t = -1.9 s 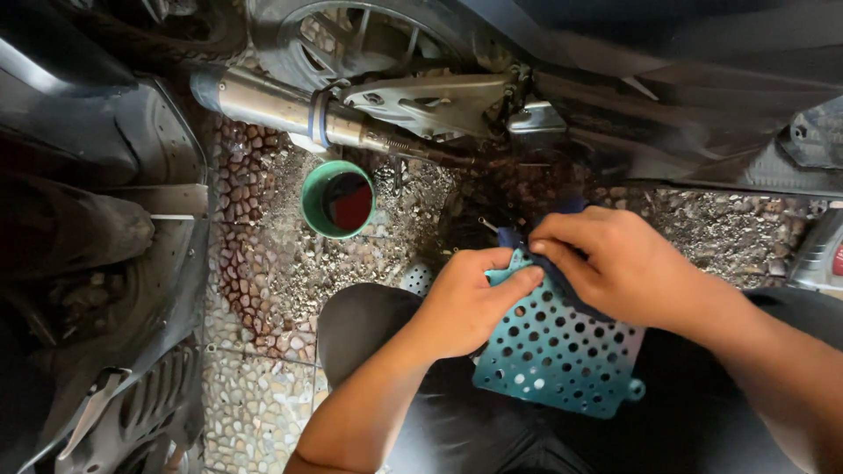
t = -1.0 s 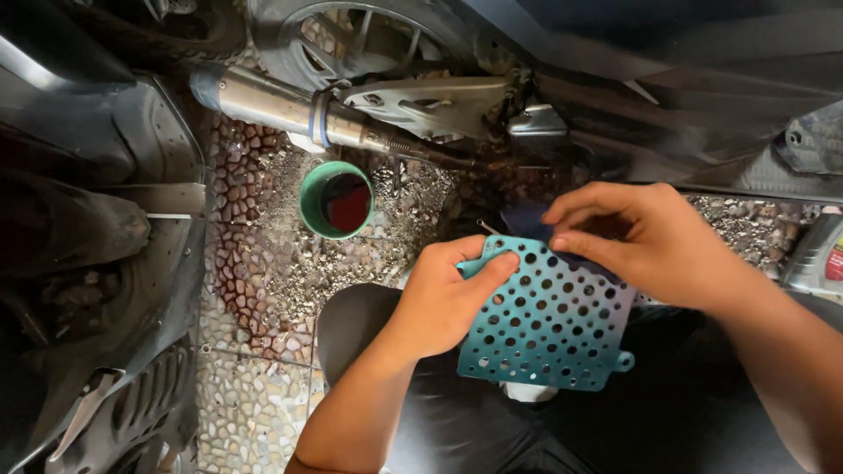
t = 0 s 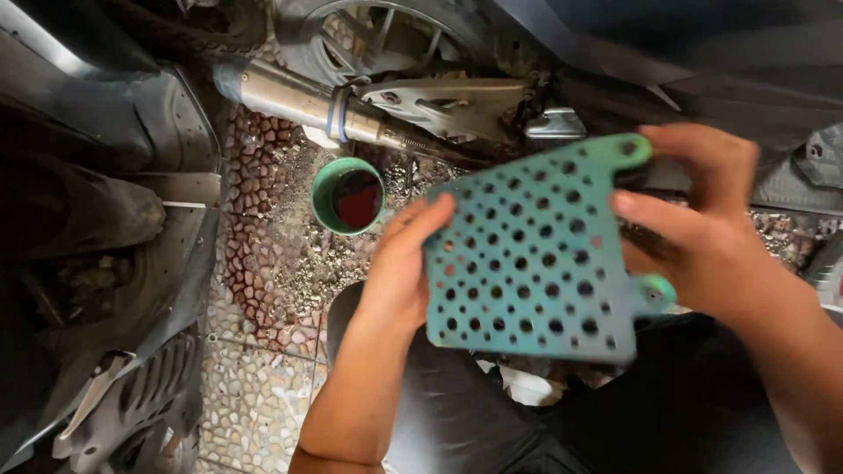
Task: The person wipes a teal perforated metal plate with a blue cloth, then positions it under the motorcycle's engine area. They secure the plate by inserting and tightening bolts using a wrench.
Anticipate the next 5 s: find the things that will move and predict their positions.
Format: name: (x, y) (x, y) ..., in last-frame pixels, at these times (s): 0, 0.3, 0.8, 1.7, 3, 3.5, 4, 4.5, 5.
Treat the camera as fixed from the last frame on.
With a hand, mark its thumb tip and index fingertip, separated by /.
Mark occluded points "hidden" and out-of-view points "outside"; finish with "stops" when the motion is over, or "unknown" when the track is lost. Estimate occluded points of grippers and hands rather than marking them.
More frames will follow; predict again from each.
teal perforated metal plate: (533, 255) (557, 220) (532, 181) (530, 182) (511, 224) (510, 218) (539, 178) (538, 161) (536, 158)
blue cloth: (606, 236) (590, 241) (567, 250) stops
left hand: (441, 204)/(451, 202) (446, 205)/(456, 176) (452, 205)/(463, 179) (478, 221)/(441, 151) (467, 239)/(468, 193) (471, 236)/(470, 222) (509, 183)/(497, 171) (518, 174)/(508, 155) (525, 177)/(506, 152)
right hand: (608, 232)/(616, 199) (655, 169)/(639, 166) (619, 169)/(620, 160) (611, 174)/(610, 175) (533, 239)/(531, 231) (551, 224)/(550, 218) (579, 191)/(578, 188) (592, 186)/(595, 178) (606, 181)/(614, 169)

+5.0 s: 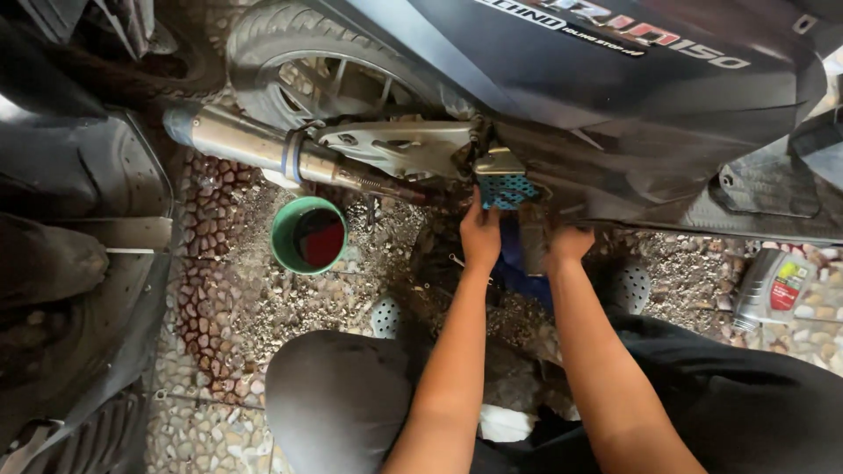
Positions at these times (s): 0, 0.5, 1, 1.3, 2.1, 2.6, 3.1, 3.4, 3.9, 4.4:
teal perforated metal plate: (506, 190) (503, 191) (501, 193) (509, 199) (517, 207) (512, 210) (505, 210) stops
left hand: (496, 208)/(476, 185) (490, 208)/(476, 186) (492, 215)/(483, 203) (500, 213)/(487, 205) (507, 220)/(494, 212) (498, 223)/(487, 217) (480, 222)/(471, 219) (483, 224)/(475, 217) (483, 226)/(475, 221) (481, 228)/(477, 225)
right hand: (573, 209)/(580, 197) (564, 212)/(567, 202) (538, 215)/(558, 201) (555, 221)/(565, 216) (560, 226)/(575, 213) (563, 231)/(576, 217) (548, 236)/(548, 221) (552, 237)/(553, 237) (552, 236)/(560, 223) (542, 235)/(561, 226)

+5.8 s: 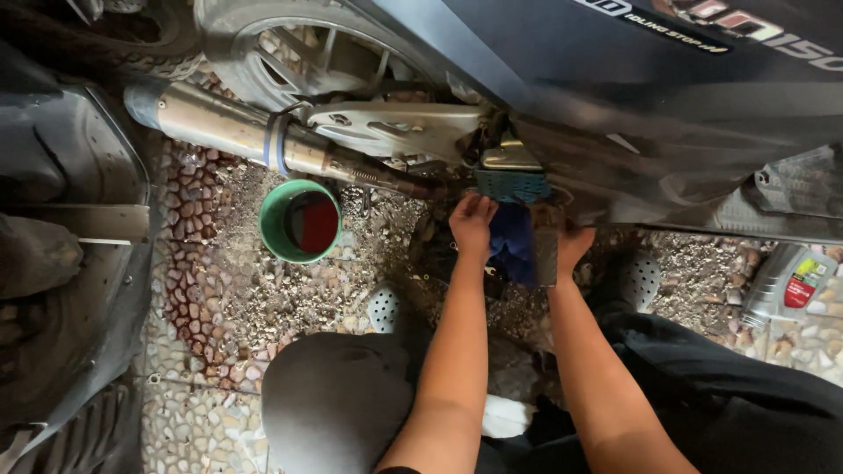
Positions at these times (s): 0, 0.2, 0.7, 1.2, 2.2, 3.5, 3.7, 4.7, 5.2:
left hand: (485, 200)/(481, 193) (485, 199)/(481, 192) (486, 200)/(482, 195) (487, 200)/(484, 195) (485, 197)/(483, 193) (485, 192)/(483, 191) (483, 191)/(482, 191) (500, 181)/(482, 176) (507, 173)/(474, 150)
right hand: (558, 206)/(566, 196) (557, 205)/(564, 197) (558, 208)/(569, 198) (559, 209)/(565, 203) (562, 207)/(585, 197) (563, 206)/(582, 195) (570, 207)/(587, 198) (527, 212)/(534, 204) (524, 209)/(527, 207)

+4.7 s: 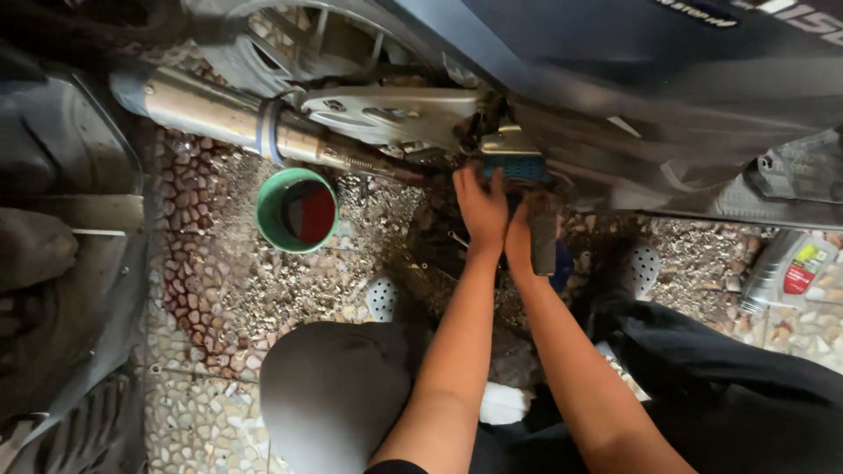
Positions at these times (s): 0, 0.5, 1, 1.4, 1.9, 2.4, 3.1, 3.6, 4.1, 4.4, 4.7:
teal perforated metal plate: (515, 167) (517, 175) (510, 170) (514, 185) (518, 182) (521, 181) (536, 194) (517, 188) (503, 189) (511, 181) (513, 187)
left hand: (498, 169)/(481, 164) (506, 161)/(472, 138) (437, 191)/(417, 176) (432, 254)/(412, 208) (420, 239)/(406, 184) (421, 237)/(409, 186) (471, 244)/(459, 192) (459, 234)/(449, 187) (440, 234)/(429, 187) (438, 231)/(429, 185) (437, 226)/(428, 182)
right hand: (525, 202)/(532, 194) (523, 198)/(526, 196) (486, 206)/(515, 179) (491, 206)/(515, 170) (478, 210)/(495, 172) (475, 208)/(500, 168) (459, 206)/(503, 166) (510, 210)/(525, 173) (507, 206)/(536, 170) (509, 212)/(540, 177) (501, 214)/(531, 185)

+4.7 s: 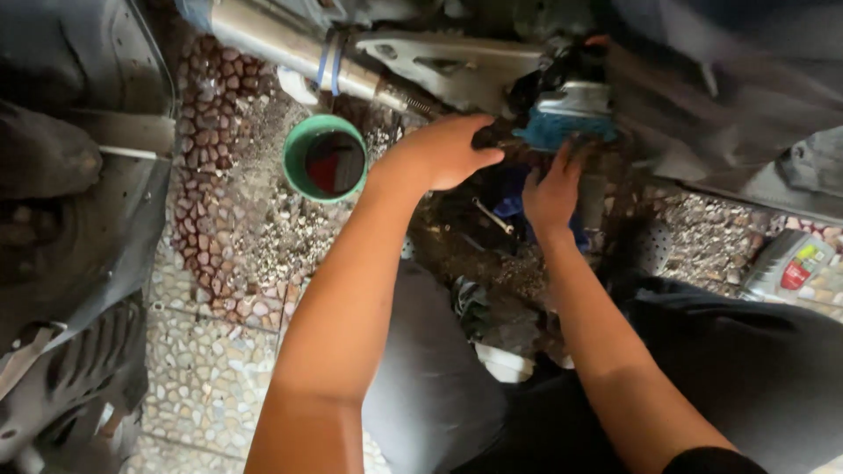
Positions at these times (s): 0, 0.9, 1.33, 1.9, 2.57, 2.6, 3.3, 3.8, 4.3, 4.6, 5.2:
teal perforated metal plate: (566, 129) (586, 133) stops
small metal bolt: hidden hidden hidden hidden (519, 130) (531, 131) (612, 162) (623, 157) (629, 153) (628, 148) (624, 141)
left hand: (498, 156)/(486, 115) (504, 161)/(491, 120) (505, 159)/(493, 119) (502, 158)/(491, 119) (520, 120)/(519, 115) (528, 120)/(528, 118) (587, 160)/(589, 143) (601, 158)/(601, 145) (613, 158)/(615, 131) (614, 150)/(618, 132) (608, 141)/(611, 119)
right hand: (536, 169)/(570, 139) (520, 256)/(528, 252) (522, 245)/(527, 236) (523, 238)/(528, 234) (512, 157)/(531, 147) (525, 152)/(546, 141) (633, 176)/(650, 166) (621, 174)/(639, 149) (621, 174)/(642, 155) (627, 173)/(647, 153) (631, 160)/(643, 144)

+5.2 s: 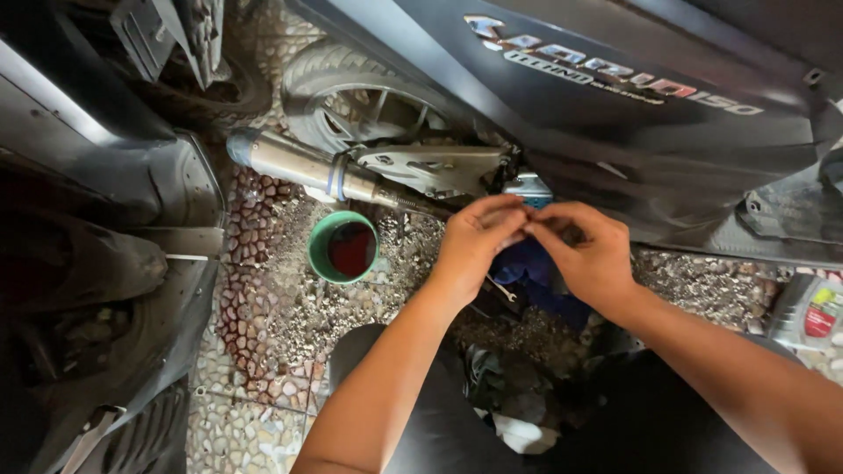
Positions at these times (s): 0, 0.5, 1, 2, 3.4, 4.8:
small silver wrench: (501, 287) (501, 287) (501, 287) hidden (522, 235) (518, 230)
small metal bolt: (528, 215) (494, 191) (491, 192) (490, 185) (495, 176) (497, 175)
left hand: (516, 215)/(521, 199) (484, 195)/(480, 188) (474, 190)/(478, 184) (480, 190)/(484, 180) (492, 178)/(492, 175) (490, 180)/(492, 177)
right hand: (534, 228)/(539, 216) (483, 337)/(486, 332) (511, 307)/(509, 302) (504, 314)/(505, 303) (524, 252)/(537, 236) (519, 240)/(530, 233)

